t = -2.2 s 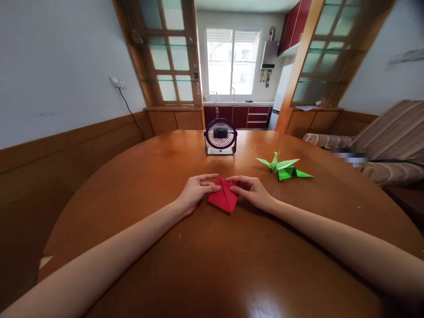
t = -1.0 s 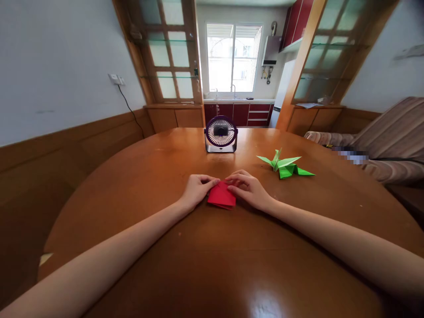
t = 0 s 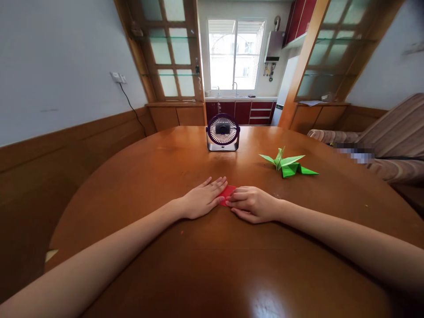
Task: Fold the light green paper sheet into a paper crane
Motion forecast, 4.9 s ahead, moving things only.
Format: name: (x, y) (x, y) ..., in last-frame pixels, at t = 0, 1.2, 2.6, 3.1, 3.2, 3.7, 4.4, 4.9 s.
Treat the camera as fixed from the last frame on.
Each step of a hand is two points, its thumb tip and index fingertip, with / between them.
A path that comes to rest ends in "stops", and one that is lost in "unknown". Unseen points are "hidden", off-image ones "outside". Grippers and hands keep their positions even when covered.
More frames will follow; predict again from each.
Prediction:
red origami paper: (226, 194) (226, 196) (226, 199) (230, 202) (232, 202) (233, 202) (233, 188) (232, 184)
left hand: (224, 198)/(229, 184) (230, 203)/(226, 185) (220, 196)/(221, 190) (229, 198)/(224, 183) (228, 198)/(224, 186) (228, 199)/(230, 184) (233, 175)/(232, 171) (229, 170)/(228, 165)
right hand: (234, 212)/(225, 211) (241, 197)/(232, 196) (234, 193)/(236, 196) (234, 201)/(236, 195) (235, 202)/(237, 194) (236, 203)/(232, 183) (233, 175)/(233, 179) (236, 170)/(233, 171)

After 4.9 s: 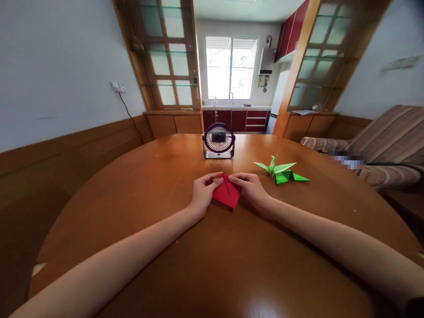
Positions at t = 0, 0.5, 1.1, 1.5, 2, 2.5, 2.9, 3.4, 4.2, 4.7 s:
red origami paper: (227, 192) (223, 183) (226, 188) (225, 190) (225, 188) (222, 180) (217, 184) (215, 188) (220, 185) (222, 179)
left hand: (223, 179)/(223, 173) (208, 174)/(208, 173) (208, 193)/(216, 188) (208, 192)/(209, 194) (207, 187)/(198, 184) (218, 193)/(218, 181) (222, 200)/(219, 180) (220, 189)/(216, 184) (217, 182)/(217, 183) (221, 190)/(220, 183)
right hand: (230, 178)/(227, 179) (238, 174)/(238, 174) (245, 186)/(245, 183) (245, 188)/(244, 186) (247, 186)/(250, 181) (242, 186)/(245, 182) (239, 196)/(240, 192) (232, 199)/(230, 197) (229, 198)/(237, 200) (234, 193)/(233, 192)

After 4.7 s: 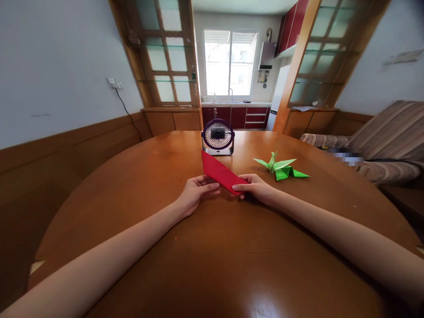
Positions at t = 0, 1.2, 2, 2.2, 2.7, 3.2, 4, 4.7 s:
red origami paper: (221, 175) (220, 173) (221, 176) (219, 179) (217, 179) (221, 172) (218, 189) (219, 195)
left hand: (220, 186)/(219, 179) (223, 184)/(217, 176) (222, 187)/(221, 171) (224, 191)/(225, 175) (220, 189)/(220, 184) (214, 183)/(211, 175) (212, 184)/(211, 178) (213, 188)/(214, 182)
right hand: (233, 189)/(232, 188) (228, 190)/(225, 177) (231, 190)/(227, 181) (231, 194)/(226, 187) (229, 195)/(227, 181) (231, 192)/(227, 192) (234, 181)/(230, 182) (225, 189)/(223, 194)

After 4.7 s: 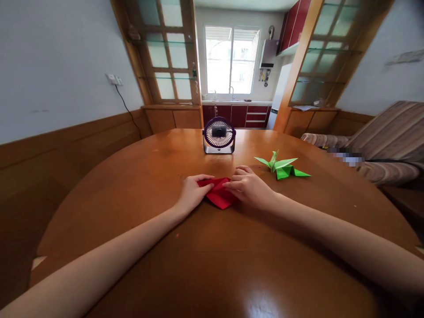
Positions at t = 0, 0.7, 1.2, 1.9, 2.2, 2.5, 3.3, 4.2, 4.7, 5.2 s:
red origami paper: (221, 193) (223, 189) (246, 177) (254, 168) (255, 168) (255, 167) (252, 162) (255, 161) (273, 159) (273, 159)
left hand: (215, 186)/(216, 180) (207, 169)/(209, 169) (207, 171)/(211, 170) (211, 174)/(212, 172) (211, 174)/(212, 172) (213, 176)/(213, 172) (214, 178)/(213, 173) (213, 178)/(213, 173) (203, 171)/(205, 167) (221, 200)/(229, 199)
right hand: (227, 187)/(225, 192) (233, 188)/(221, 189) (250, 172)/(243, 173) (254, 162)/(253, 165) (263, 176)/(259, 170) (264, 175)/(260, 173) (260, 165)/(259, 168) (261, 166)/(263, 169) (242, 171)/(243, 174) (242, 206)/(230, 199)

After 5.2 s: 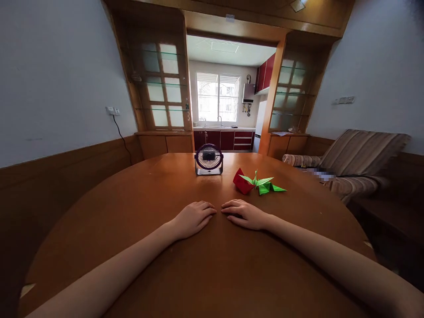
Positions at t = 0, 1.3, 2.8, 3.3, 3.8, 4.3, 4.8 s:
red origami paper: (242, 183) (213, 188) (213, 198) (215, 201) (214, 193) (216, 197) (212, 196)
left hand: (211, 216)/(218, 215) (210, 205)/(206, 183) (203, 206)/(205, 204) (210, 219)/(211, 209) (200, 199)/(207, 194) (200, 201)/(203, 201) (197, 190)/(197, 205)
right hand: (229, 219)/(219, 214) (235, 198)/(231, 195) (225, 205)/(225, 203) (227, 198)/(229, 200) (232, 196)/(230, 198) (232, 198)/(231, 202) (235, 189)/(232, 203)

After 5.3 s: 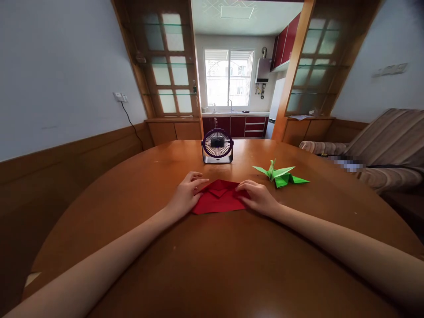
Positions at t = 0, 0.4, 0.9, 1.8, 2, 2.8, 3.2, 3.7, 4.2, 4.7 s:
red origami paper: (220, 197) (220, 196) (223, 197) (232, 200) (227, 200) (219, 178) (220, 184) (216, 184) (217, 181) (218, 180)
left hand: (202, 190)/(210, 183) (208, 192)/(207, 185) (207, 192)/(209, 187) (218, 199)/(215, 177) (215, 201)/(212, 182) (198, 185)/(191, 175) (205, 195)/(205, 176) (201, 190)/(200, 173) (212, 196)/(217, 193) (206, 190)/(208, 197)
right hand: (239, 197)/(235, 194) (246, 192)/(238, 192) (244, 191)/(242, 192) (249, 177)/(254, 178) (253, 174)/(258, 175) (253, 177)/(259, 174) (245, 188)/(250, 174) (246, 188)/(251, 169) (247, 187)/(237, 175) (240, 189)/(234, 182)

